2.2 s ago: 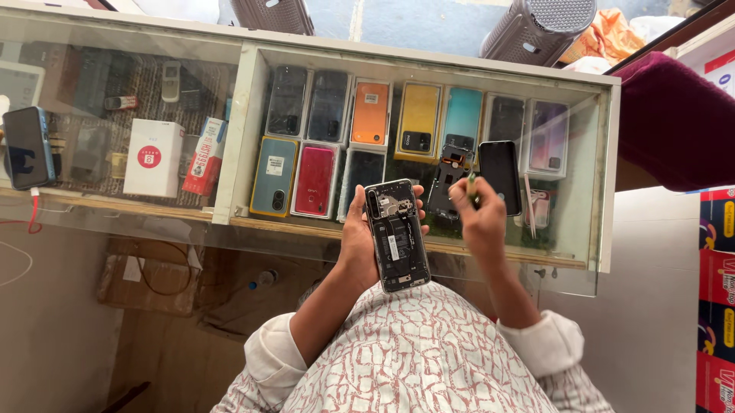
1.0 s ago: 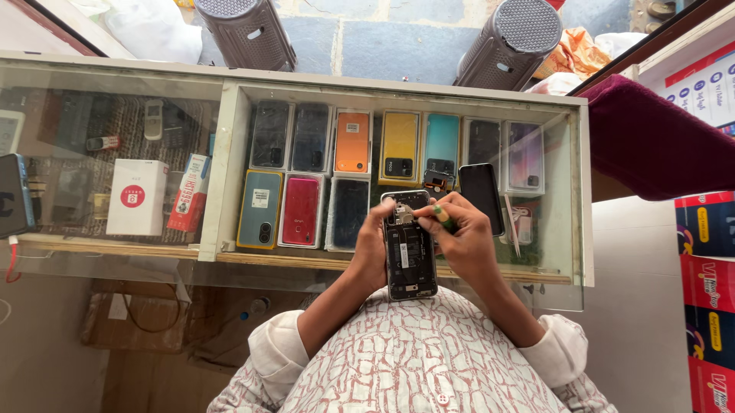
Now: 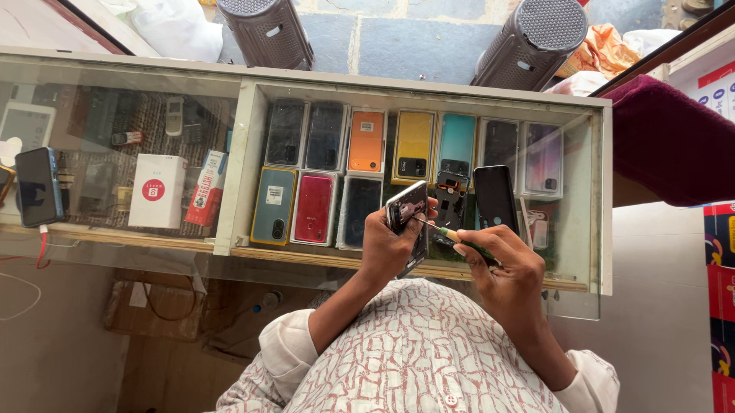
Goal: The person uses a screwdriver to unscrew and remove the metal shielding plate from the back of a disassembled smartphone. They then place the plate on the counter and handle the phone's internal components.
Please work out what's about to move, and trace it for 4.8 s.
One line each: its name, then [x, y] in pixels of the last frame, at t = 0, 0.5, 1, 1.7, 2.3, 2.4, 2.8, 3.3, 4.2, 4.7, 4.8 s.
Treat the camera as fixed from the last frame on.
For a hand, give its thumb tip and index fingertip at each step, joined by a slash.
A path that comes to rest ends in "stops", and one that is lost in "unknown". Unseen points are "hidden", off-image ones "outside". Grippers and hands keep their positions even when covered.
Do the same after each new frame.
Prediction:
disassembled smartphone: [411, 227] [409, 216] [406, 215] [404, 214] [405, 212] [405, 212] [408, 213] [407, 213] [384, 237] [387, 251] [388, 252]
green and yellow screwdriver: [457, 237] [455, 237] [456, 238] [454, 237] [453, 233] [455, 237] [450, 234] [449, 236] [493, 205] [441, 209] [439, 209]
left hand: [424, 215]/[433, 203] [420, 216]/[424, 193] [417, 217]/[422, 193] [413, 219]/[417, 193] [412, 221]/[419, 194] [411, 220]/[415, 190] [413, 220]/[417, 191] [411, 219]/[416, 190] [390, 215]/[394, 196] [379, 218]/[398, 194] [365, 212]/[395, 188]
right hand: [458, 245]/[460, 231] [458, 242]/[457, 230] [452, 240]/[460, 235] [446, 237]/[458, 236] [447, 230]/[457, 236] [443, 238]/[455, 233] [451, 227]/[457, 233] [448, 232]/[453, 233] [478, 196]/[483, 192] [425, 196]/[431, 190] [423, 197]/[428, 193]

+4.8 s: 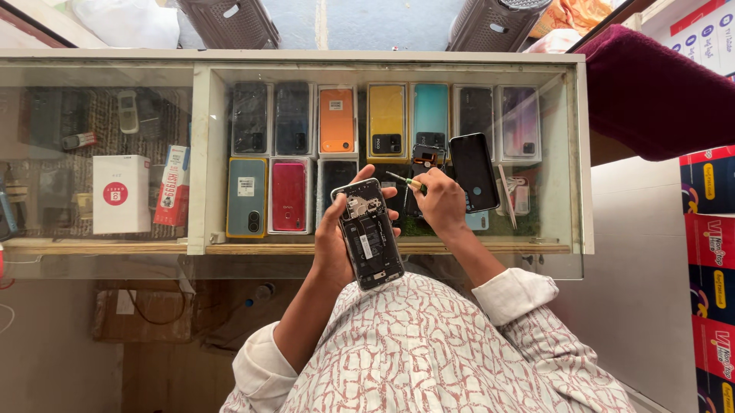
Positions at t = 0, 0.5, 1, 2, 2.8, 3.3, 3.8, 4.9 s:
disassembled smartphone: [367, 234] [379, 238] [398, 246] [405, 236] [408, 235] [407, 236] [409, 236] [391, 223]
green and yellow screwdriver: [417, 185] [436, 176] [456, 208] [437, 217] [462, 199] [452, 210] [461, 197] [450, 207]
left hand: [340, 195]/[369, 167] [334, 185]/[385, 172] [360, 188]/[409, 176] [373, 177]/[420, 167] [373, 175]/[422, 167] [371, 176]/[418, 166] [376, 178]/[424, 170] [361, 175]/[407, 168]
right hand: [400, 174]/[405, 169] [422, 154]/[428, 155] [434, 208]/[434, 215] [435, 209]/[430, 196] [436, 193]/[436, 198] [429, 198]/[434, 200] [430, 200]/[435, 197] [451, 211]/[460, 203]

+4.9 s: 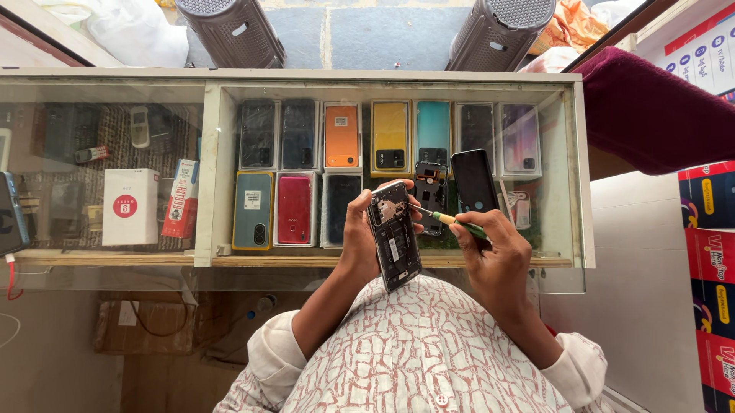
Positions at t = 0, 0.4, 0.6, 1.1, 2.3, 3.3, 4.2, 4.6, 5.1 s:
disassembled smartphone: [395, 236] [396, 236] [397, 236] [397, 239] [395, 239] [393, 242] [390, 235] [391, 240] [371, 235]
green and yellow screwdriver: [452, 221] [448, 220] [449, 221] [449, 221] [448, 218] [447, 218] [457, 209] [489, 205] [445, 208]
left hand: [366, 190]/[411, 183] [379, 200]/[410, 186] [382, 201]/[410, 186] [389, 204]/[414, 192] [391, 201]/[412, 192] [392, 202]/[412, 197] [378, 191]/[405, 184] [363, 199]/[402, 195] [371, 210]/[383, 204]
right hand: [454, 226]/[462, 217] [449, 230]/[452, 219] [449, 224]/[458, 216] [443, 219]/[457, 218] [443, 217]/[451, 212] [442, 219]/[446, 213] [464, 207]/[460, 195] [482, 206]/[479, 187] [423, 198]/[430, 194]

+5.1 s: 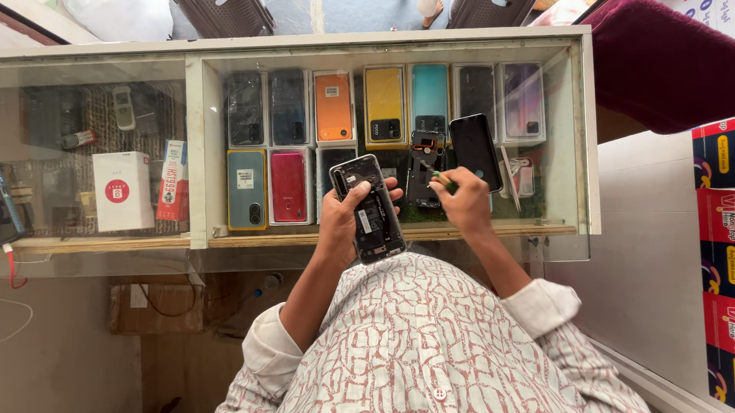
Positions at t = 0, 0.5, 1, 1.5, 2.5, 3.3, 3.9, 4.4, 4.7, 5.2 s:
disassembled smartphone: [367, 210] [371, 213] [408, 217] [414, 218] [418, 217] [422, 212] stops
green and yellow screwdriver: [443, 179] [414, 178] [466, 164] [453, 186] [433, 210] [504, 189] [464, 208] [458, 208] stops
left hand: [366, 184]/[379, 177] [351, 179]/[386, 177] [387, 199]/[422, 179] [400, 207]/[431, 182] [407, 204]/[438, 183] [417, 187]/[440, 188] [421, 189]/[437, 189] stops
right hand: [420, 169]/[428, 164] [401, 167]/[405, 162] [448, 159]/[453, 162] [435, 185]/[436, 178] [421, 193]/[421, 185] [491, 184]/[476, 161] [463, 217]/[467, 202] [454, 216]/[457, 199] stops

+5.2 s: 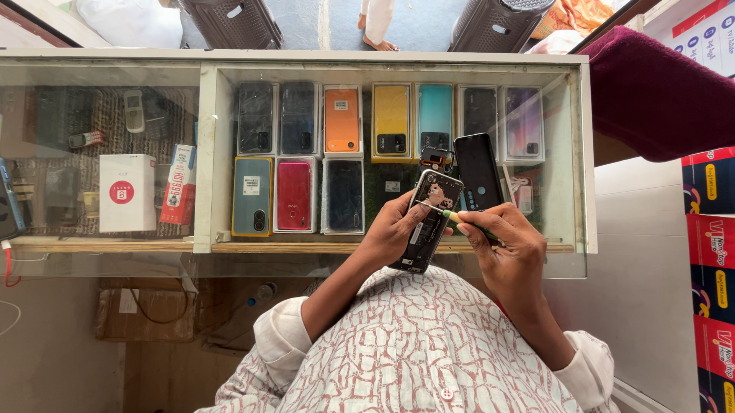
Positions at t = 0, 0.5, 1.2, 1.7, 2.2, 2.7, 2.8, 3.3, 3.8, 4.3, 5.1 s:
green and yellow screwdriver: [463, 220] [463, 219] [470, 218] [473, 216] [472, 218] [476, 219] [476, 219] [477, 220] [476, 221] [476, 220] [487, 223]
left hand: [428, 203]/[442, 203] [428, 204]/[442, 204] [428, 208]/[415, 164] [413, 192]/[427, 204] [421, 200]/[426, 205] [425, 203]/[430, 203] [424, 204]/[430, 204] [427, 210]/[433, 210] [429, 211]/[434, 213] [427, 209]/[433, 210] [426, 210]/[430, 195]
right hand: [461, 224]/[462, 211] [462, 224]/[464, 211] [469, 222]/[473, 210] [475, 221]/[475, 211] [473, 224]/[475, 211] [479, 220]/[478, 209] [478, 220]/[478, 209] [478, 225]/[480, 211] [477, 226]/[479, 212] [473, 223]/[477, 212] [489, 227]/[495, 221]

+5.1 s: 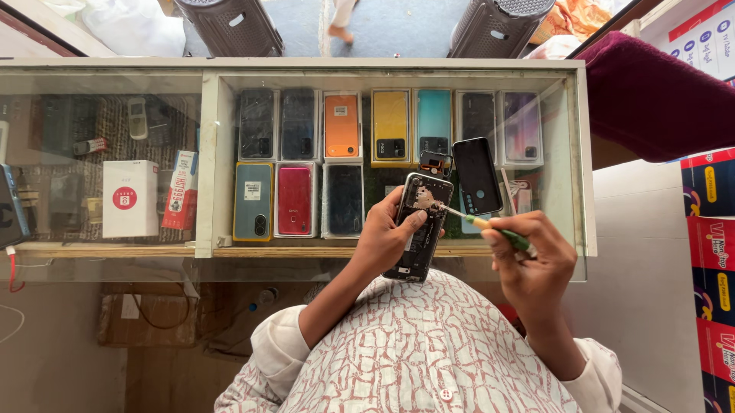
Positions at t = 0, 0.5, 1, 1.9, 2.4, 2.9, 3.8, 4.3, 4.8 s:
green and yellow screwdriver: [486, 226] [461, 228] [457, 227] [454, 225] [456, 224] [455, 224] [453, 226] stops
left hand: [426, 213]/[429, 198] [425, 210]/[427, 193] [425, 212]/[429, 191] [423, 207]/[421, 204] [423, 205]/[420, 206] [423, 207]/[421, 200] [422, 210]/[417, 208] stops
right hand: [488, 230]/[494, 225] [459, 233]/[468, 221] [454, 231]/[461, 220] [451, 227]/[459, 219] [450, 229]/[460, 221] [448, 228]/[461, 221] [448, 219]/[465, 225] [446, 223]/[457, 226] [446, 229]/[455, 225]

